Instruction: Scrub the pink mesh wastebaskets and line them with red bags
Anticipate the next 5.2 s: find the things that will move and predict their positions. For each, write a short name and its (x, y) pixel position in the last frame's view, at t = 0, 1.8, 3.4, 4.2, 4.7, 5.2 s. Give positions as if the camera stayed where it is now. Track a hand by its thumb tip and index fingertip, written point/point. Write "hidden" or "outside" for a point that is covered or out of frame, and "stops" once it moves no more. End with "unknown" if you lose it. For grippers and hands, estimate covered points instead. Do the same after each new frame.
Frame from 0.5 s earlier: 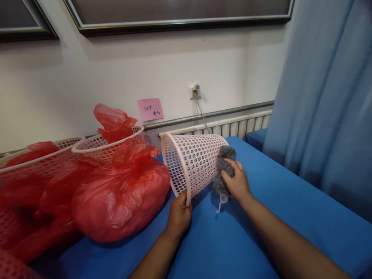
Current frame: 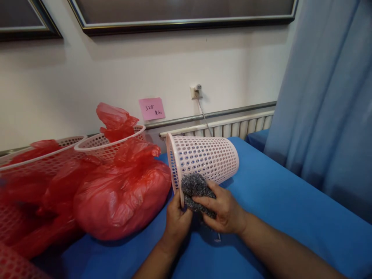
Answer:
pink mesh wastebasket: (202, 162) (203, 163) (198, 154) (198, 151) stops
gray scrubbing cloth: (198, 195) hidden hidden (221, 198) (212, 212) (214, 199)
left hand: (196, 200)/(196, 190) (188, 195)/(187, 185) (220, 148)/(218, 142) (222, 144)/(218, 140) stops

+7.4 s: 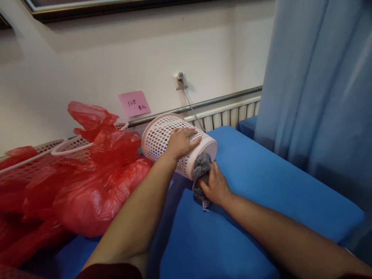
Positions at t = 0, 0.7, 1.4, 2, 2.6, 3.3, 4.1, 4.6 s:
gray scrubbing cloth: (201, 177) (214, 164) (209, 175) (203, 198) (204, 180) (205, 187) (210, 169) (211, 167)
left hand: (201, 138)/(199, 134) (200, 138)/(199, 134) (209, 143)/(207, 136) (208, 142)/(208, 135) (207, 142)/(207, 136) stops
right hand: (204, 178)/(205, 165) (213, 163)/(217, 150) (208, 169)/(210, 162) (199, 187)/(201, 177) (204, 183)/(201, 172) (204, 178)/(205, 172) (209, 166)/(212, 156) (211, 165)/(211, 152)

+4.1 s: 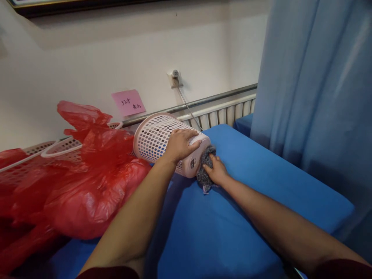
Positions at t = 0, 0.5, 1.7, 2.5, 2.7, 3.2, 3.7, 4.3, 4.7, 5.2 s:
gray scrubbing cloth: (206, 168) (207, 166) (198, 187) (205, 156) (209, 164) (206, 172) (204, 167) (206, 158) (206, 193) (223, 162)
right hand: (205, 165)/(208, 155) (207, 164)/(207, 151) (196, 185)/(192, 175) (205, 161)/(204, 146) (207, 162)/(207, 149) (204, 171)/(204, 161) (203, 169)/(204, 157) (207, 162)/(208, 146) (198, 186)/(197, 183) (215, 153)/(213, 150)

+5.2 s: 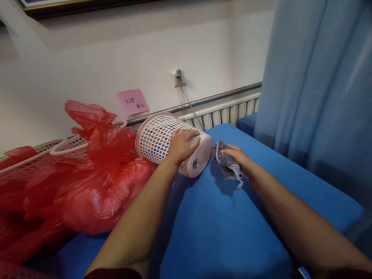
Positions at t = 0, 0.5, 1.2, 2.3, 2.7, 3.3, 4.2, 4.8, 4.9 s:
gray scrubbing cloth: (226, 160) (199, 186) (209, 176) (205, 159) (204, 158) (207, 172) (211, 170) (216, 200) (216, 200)
left hand: (199, 138)/(201, 135) (199, 138)/(201, 134) (199, 138)/(201, 135) (197, 140)/(199, 135) (195, 142)/(196, 137) (189, 147)/(192, 140) (188, 148)/(191, 142) (187, 146)/(189, 136) (177, 138)/(176, 126)
right hand: (218, 152)/(216, 149) (201, 192)/(195, 185) (205, 173)/(205, 164) (206, 162)/(208, 149) (205, 159)/(208, 144) (204, 167)/(206, 156) (214, 169)/(210, 164) (208, 199)/(198, 190) (210, 200)/(200, 190)

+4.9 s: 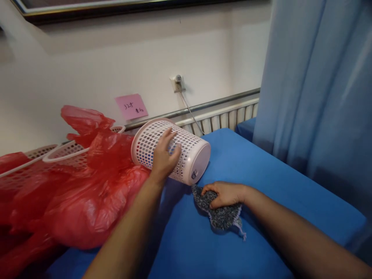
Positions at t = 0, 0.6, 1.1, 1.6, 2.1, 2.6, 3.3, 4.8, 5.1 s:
pink mesh wastebasket: (170, 150) (190, 145) (190, 145) (198, 160) (197, 156) (192, 157) (187, 160) (187, 157) (186, 157)
gray scrubbing cloth: (218, 209) (218, 211) (229, 179) (215, 187) (190, 192) (193, 206) (202, 183) (208, 173) (195, 198)
left hand: (178, 145)/(177, 133) (170, 127)/(167, 126) (191, 183)/(192, 182) (177, 206)/(175, 201) (181, 199)/(183, 200) (183, 199)/(182, 195) (172, 195)/(174, 196) (177, 194)/(179, 197) (184, 197)/(186, 194)
right hand: (211, 209)/(201, 199) (212, 212)/(199, 190) (226, 183)/(213, 164) (212, 187)/(209, 171) (201, 208)/(187, 192) (202, 209)/(189, 194) (215, 193)/(201, 182) (216, 185)/(207, 175) (206, 201)/(192, 190)

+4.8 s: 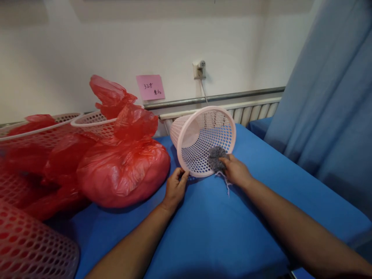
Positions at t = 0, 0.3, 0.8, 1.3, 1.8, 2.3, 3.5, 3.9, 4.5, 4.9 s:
gray scrubbing cloth: (218, 160) (204, 180) (205, 180) (205, 181) (206, 182) (206, 181) (225, 154) (215, 160) (225, 153) (215, 162)
left hand: (190, 173)/(190, 175) (195, 176)/(197, 174) (192, 174)/(194, 173) (196, 176)/(197, 174) (197, 177)/(198, 175) (198, 177)/(198, 175) (192, 174)/(192, 177) (193, 174)/(193, 176) (192, 174)/(191, 177) (194, 176)/(194, 177)
right hand: (224, 171)/(216, 162) (214, 184)/(202, 172) (214, 183)/(204, 172) (213, 184)/(204, 173) (214, 185)/(205, 174) (213, 184)/(204, 173) (229, 166)/(222, 156) (224, 172)/(215, 162) (229, 165)/(223, 156) (223, 174)/(215, 163)

